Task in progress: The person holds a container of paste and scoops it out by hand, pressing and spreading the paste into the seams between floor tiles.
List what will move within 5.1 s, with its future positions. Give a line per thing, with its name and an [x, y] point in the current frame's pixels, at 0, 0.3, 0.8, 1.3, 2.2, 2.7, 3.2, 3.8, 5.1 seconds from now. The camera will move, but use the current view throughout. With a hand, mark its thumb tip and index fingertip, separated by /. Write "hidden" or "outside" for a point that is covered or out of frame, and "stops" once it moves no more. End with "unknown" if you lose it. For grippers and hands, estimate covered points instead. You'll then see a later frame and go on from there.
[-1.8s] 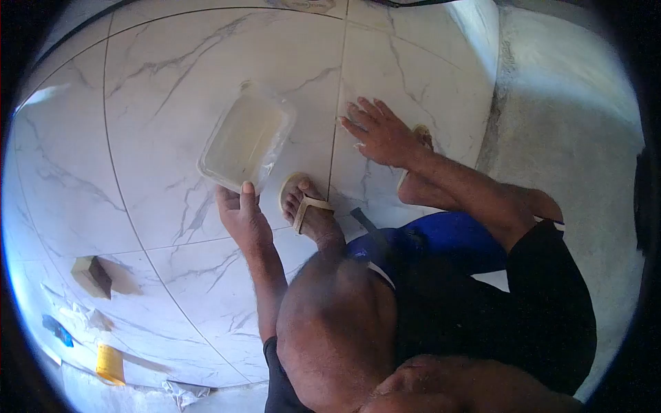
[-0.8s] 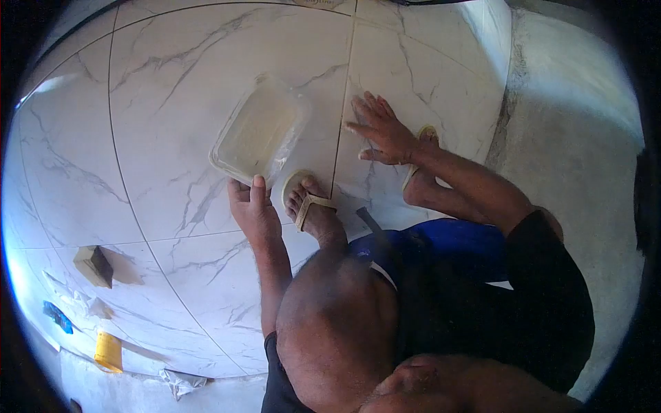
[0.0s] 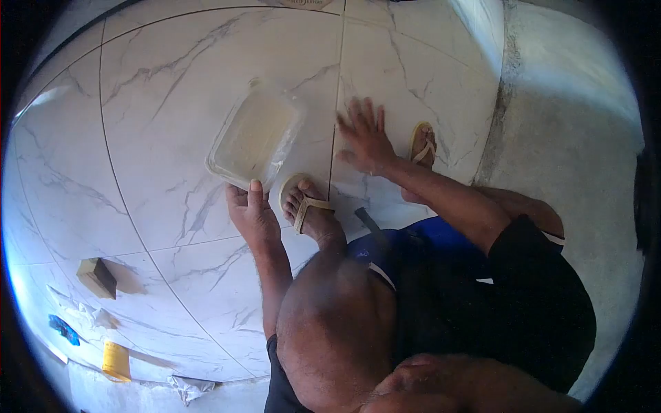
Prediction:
clear plastic tub of paste: [256, 136] [256, 137] [256, 136] [257, 136] [257, 136] [259, 129] [262, 129] [278, 123] [267, 124]
left hand: [254, 181]/[239, 165] [253, 182]/[239, 166] [253, 180]/[240, 164] [254, 181]/[240, 166] [253, 183]/[239, 168] [258, 174]/[242, 157] [270, 171]/[241, 154] [288, 168]/[254, 148] [269, 169]/[249, 154]
right hand: [335, 160]/[336, 119] [349, 163]/[348, 123] [337, 180]/[332, 141] [335, 155]/[334, 115] [335, 39]/[348, 9] [318, 123]/[307, 86] [271, 124]/[275, 83] [276, 115]/[278, 90] [352, 35]/[345, 11]

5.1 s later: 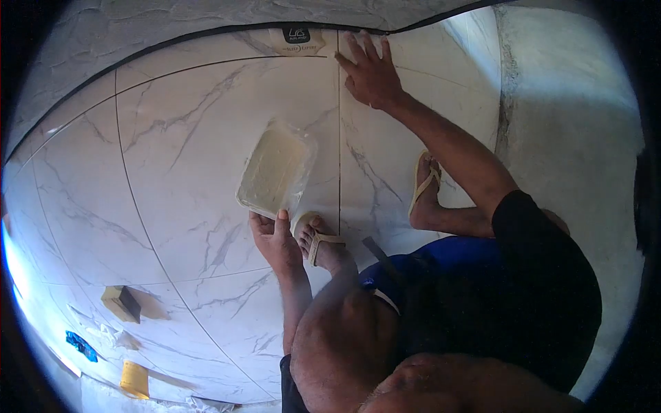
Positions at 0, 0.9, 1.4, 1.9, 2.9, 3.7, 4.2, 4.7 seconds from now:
clear plastic tub of paste: [277, 170] [276, 171] [271, 177] [256, 176] [262, 321] [310, 290] [321, 282] [321, 263]
left hand: [281, 211]/[262, 197] [279, 213]/[262, 200] [281, 217]/[265, 207] [260, 223]/[240, 204] [299, 355]/[282, 335] [324, 321]/[300, 299] [335, 311]/[310, 290] [333, 293]/[308, 275]
right hand: [348, 76]/[339, 54] [339, 79]/[338, 54] [333, 80]/[337, 53] [385, 126]/[355, 97] [335, 155]/[289, 128] [373, 296]/[325, 274] [358, 251]/[329, 235] [364, 204]/[342, 187]

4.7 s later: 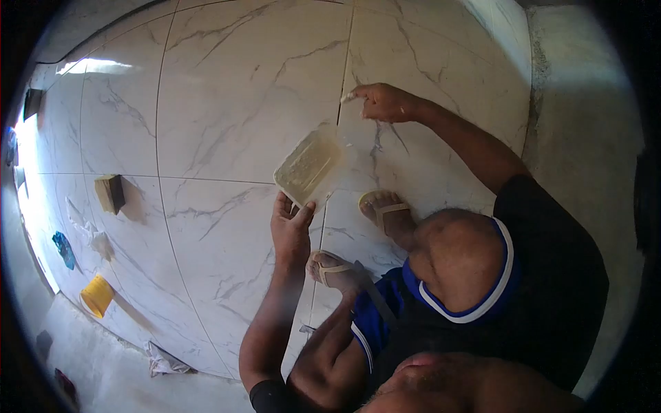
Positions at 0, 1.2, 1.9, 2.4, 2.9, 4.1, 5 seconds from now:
clear plastic tub of paste: [310, 167] [313, 190] [315, 194] [309, 191] [309, 183] [311, 181] [314, 188]
left hand: [313, 205]/[294, 183] [311, 229]/[299, 207] [311, 231]/[298, 208] [304, 226]/[294, 206] [311, 217]/[296, 196] [308, 215]/[295, 197] [311, 223]/[295, 203]
right hand: [367, 118]/[350, 104] [355, 104]/[346, 78] [356, 130]/[343, 103] [352, 129]/[341, 113] [341, 177]/[335, 164] [357, 123]/[345, 101] [358, 91]/[345, 73]

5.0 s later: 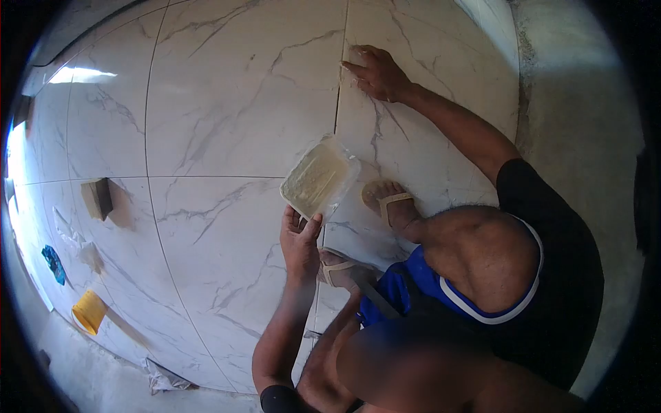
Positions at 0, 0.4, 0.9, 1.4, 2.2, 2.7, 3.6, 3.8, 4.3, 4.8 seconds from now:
clear plastic tub of paste: [319, 179] [319, 183] [319, 185] [321, 186] [321, 188] [321, 188] [316, 193] [316, 193] [315, 193] [307, 191]
left hand: [319, 215]/[299, 196] [317, 220]/[300, 200] [317, 221]/[300, 204] [319, 223]/[304, 205] [319, 226]/[304, 207] [319, 227]/[304, 208] [315, 231]/[299, 213] [315, 230]/[299, 212] [314, 232]/[298, 214] [308, 229]/[291, 211]
right hand: [359, 80]/[345, 63] [354, 87]/[341, 69] [350, 109]/[339, 88] [350, 114]/[343, 88] [343, 138]/[335, 104] [352, 123]/[337, 96] [344, 116]/[347, 80] [333, 141]/[335, 102] [340, 136]/[331, 103] [349, 156]/[334, 132]

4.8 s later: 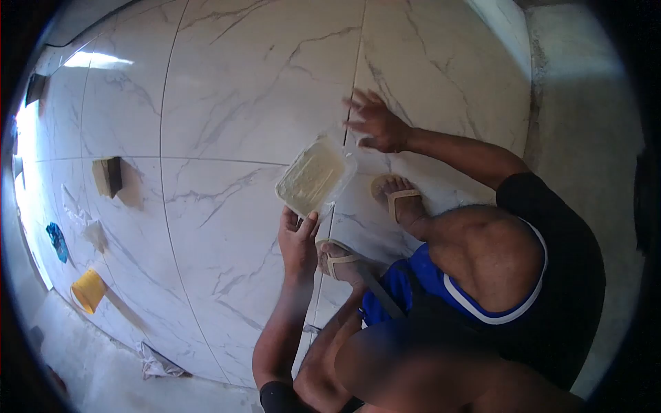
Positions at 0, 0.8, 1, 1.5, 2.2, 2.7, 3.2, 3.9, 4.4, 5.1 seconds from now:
clear plastic tub of paste: [315, 177] [321, 170] [316, 161] [329, 152] [327, 155] [319, 156] [317, 157] [300, 153] [304, 158] [297, 155]
left hand: [314, 213]/[299, 196] [327, 202]/[306, 185] [324, 196]/[303, 179] [334, 188]/[314, 169] [329, 191]/[312, 169] [320, 191]/[303, 168] [316, 192]/[301, 171] [299, 190]/[285, 170] [302, 192]/[293, 172] [296, 189]/[284, 169]
right hand: [358, 146]/[345, 122] [360, 164]/[340, 147] [360, 153]/[340, 139] [361, 151]/[341, 128] [346, 168]/[327, 161] [333, 166]/[312, 159] [323, 165]/[299, 165] [325, 143]/[305, 132] [327, 163]/[306, 164] [313, 156]/[285, 147]

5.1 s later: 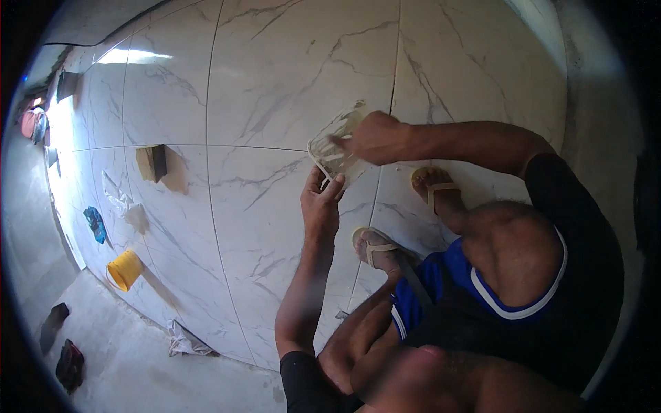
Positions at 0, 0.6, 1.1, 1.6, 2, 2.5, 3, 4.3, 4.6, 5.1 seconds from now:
right hand: [357, 146]/[330, 137] [367, 142]/[348, 133] [357, 159]/[334, 156] [368, 164]/[361, 164] [373, 161]/[372, 157] [369, 151]/[362, 147] [375, 147]/[352, 133] [383, 137]/[383, 131] [380, 144]/[379, 134] [385, 152]/[363, 125]

